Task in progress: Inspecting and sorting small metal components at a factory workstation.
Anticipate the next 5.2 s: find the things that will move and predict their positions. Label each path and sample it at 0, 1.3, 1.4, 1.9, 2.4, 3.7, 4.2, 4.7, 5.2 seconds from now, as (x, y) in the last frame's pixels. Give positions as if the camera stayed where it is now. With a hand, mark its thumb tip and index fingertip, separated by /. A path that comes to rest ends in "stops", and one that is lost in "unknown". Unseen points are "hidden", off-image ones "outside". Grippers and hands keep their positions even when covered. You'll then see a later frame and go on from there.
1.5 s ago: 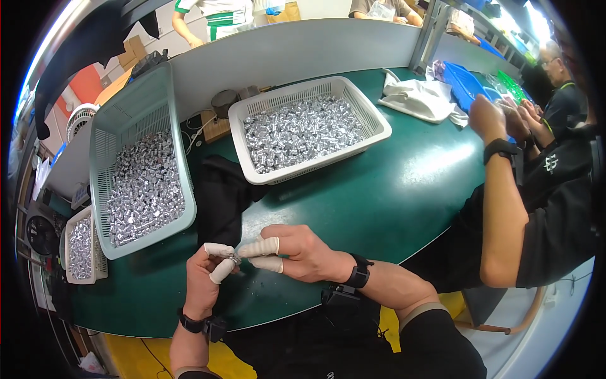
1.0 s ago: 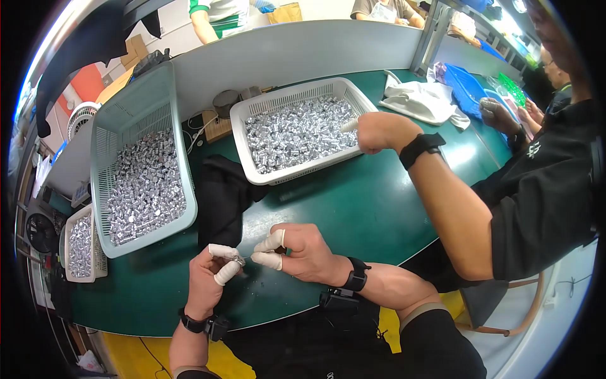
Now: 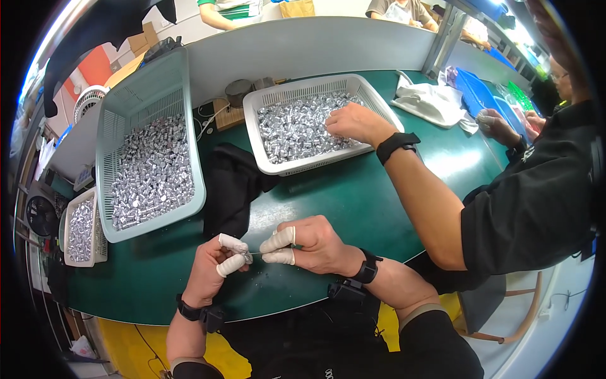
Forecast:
thin metal needle file: (257, 253) (256, 251) (256, 249) (265, 229) (265, 226) (298, 166) (252, 229) stops
small silver metal component: (247, 257) (248, 254) (246, 250) (243, 240) hidden hidden hidden hidden hidden
small silver metal component: hidden hidden hidden hidden hidden (211, 225) (234, 229) (236, 228) (242, 227)
left hand: (243, 256)/(242, 249) (246, 258)/(242, 249) (245, 257)/(241, 247) (241, 245)/(234, 236) (161, 223)/(150, 218) (211, 228)/(208, 220) (228, 233)/(225, 223) (232, 234)/(229, 223) (237, 232)/(235, 223)
right hand: (269, 258)/(264, 248) (268, 253)/(263, 247) (269, 247)/(266, 242) (286, 221)/(290, 225) (288, 214)/(291, 216) (317, 175)/(306, 164) (282, 225)/(268, 221) (284, 218)/(269, 218) (283, 225)/(270, 223)

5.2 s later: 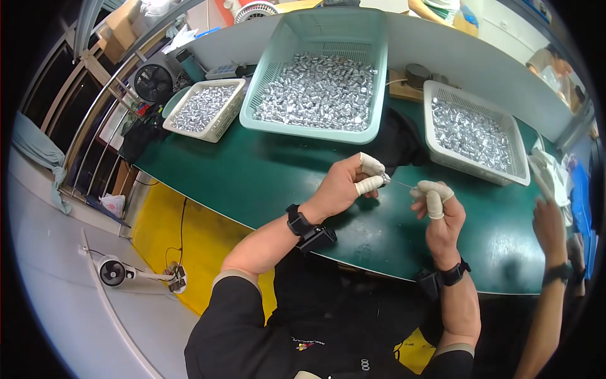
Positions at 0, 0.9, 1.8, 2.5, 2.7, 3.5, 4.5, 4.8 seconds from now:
thin metal needle file: (402, 185) (405, 183) (402, 187) (415, 183) (415, 183) (417, 184) (428, 189) (425, 193)
small silver metal component: (385, 178) (384, 180) (384, 182) (375, 189) (371, 187) (338, 177) (385, 168) (417, 142)
left hand: (379, 179)/(382, 171) (377, 182)/(379, 173) (377, 186)/(380, 177) (371, 190)/(375, 182) (366, 190)/(371, 181) (337, 180)/(340, 172) (381, 162)/(386, 169) (412, 140)/(416, 140)
right hand: (429, 192)/(418, 185) (430, 191)/(420, 184) (425, 191)/(414, 186) (444, 184)/(430, 180) (444, 185)/(429, 181) (444, 185)/(429, 181) (458, 188)/(441, 186) (454, 189)/(437, 189)

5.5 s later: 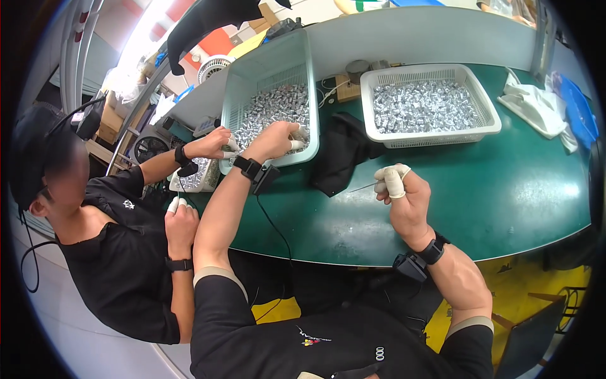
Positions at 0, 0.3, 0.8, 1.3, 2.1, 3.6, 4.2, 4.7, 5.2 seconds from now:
small silver metal component: hidden hidden (328, 170) (343, 187) (349, 191) stops
left hand: (301, 144)/(301, 136) (308, 143)/(306, 136) (320, 167)/(326, 162) (336, 179)/(349, 183) (344, 186)/(354, 186) (345, 190)/(351, 182) (342, 188)/(347, 179) (343, 189)/(348, 181) (346, 191)/(349, 182)
right hand: (389, 172)/(379, 179) (385, 174)/(376, 181) (389, 171)/(378, 178) (392, 173)/(379, 177) (384, 178)/(374, 181) (367, 190)/(365, 184) (380, 180)/(378, 177) (379, 180)/(377, 178) (376, 185)/(372, 183)

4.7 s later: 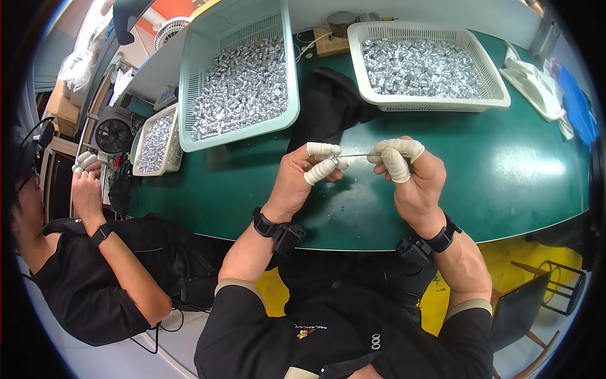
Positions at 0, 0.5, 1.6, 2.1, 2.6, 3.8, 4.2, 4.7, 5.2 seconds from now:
thin metal needle file: (356, 155) (355, 159) (343, 167) (342, 157) (354, 152) (348, 162) (351, 157) (350, 157) (348, 161)
small silver metal component: (335, 160) (337, 161) (331, 167) (329, 163) (320, 152) (324, 157) (329, 155) (329, 155) (337, 160)
left hand: (333, 161)/(337, 151) (336, 163)/(338, 151) (330, 172)/(335, 161) (325, 163)/(327, 152) (321, 154)/(316, 143) (334, 166)/(323, 149) (329, 161)/(324, 146) (331, 160)/(328, 146) (337, 165)/(335, 154)
right hand: (382, 154)/(379, 151) (380, 160)/(373, 157) (353, 176)/(349, 166) (361, 150)/(349, 157) (393, 154)/(384, 149) (371, 167)/(371, 161) (378, 163)/(375, 158) (376, 157)/(371, 157) (363, 164)/(357, 160)

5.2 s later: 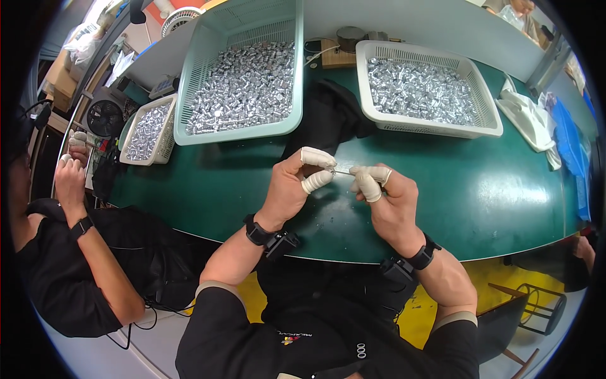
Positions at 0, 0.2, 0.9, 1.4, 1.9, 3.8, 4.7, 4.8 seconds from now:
right hand: (359, 176)/(353, 172) (359, 174)/(356, 165) (377, 173)/(378, 168) (372, 176)/(375, 170) (369, 175)/(367, 171) (378, 171)/(380, 169) (361, 165)/(356, 172) (367, 160)/(360, 168)

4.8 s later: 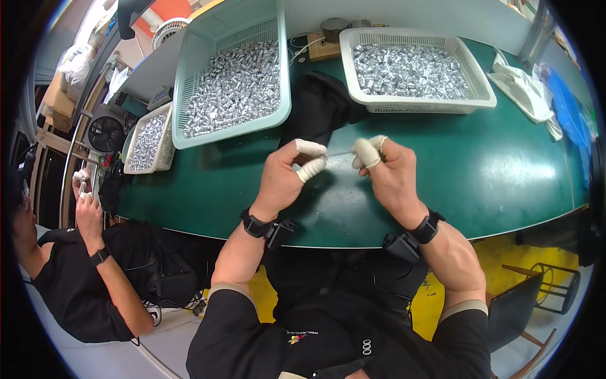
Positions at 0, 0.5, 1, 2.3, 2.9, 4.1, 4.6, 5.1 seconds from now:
thin metal needle file: (340, 153) (340, 144) (334, 150) (339, 153) (342, 143) (331, 163) (338, 152) (344, 142)
small silver metal component: (324, 157) (274, 160) (292, 163) (319, 156) (298, 150) hidden hidden hidden
left hand: (321, 162)/(320, 151) (271, 164)/(270, 154) (288, 167)/(287, 157) (316, 163)/(316, 151) (297, 158)/(297, 149) (295, 65)/(293, 55) (262, 99)/(262, 92) (296, 131)/(294, 123)
right hand: (361, 144)/(356, 153) (373, 132)/(363, 140) (363, 140)/(359, 147) (358, 148)/(360, 152) (364, 141)/(364, 146) (348, 154)/(353, 157) unknown

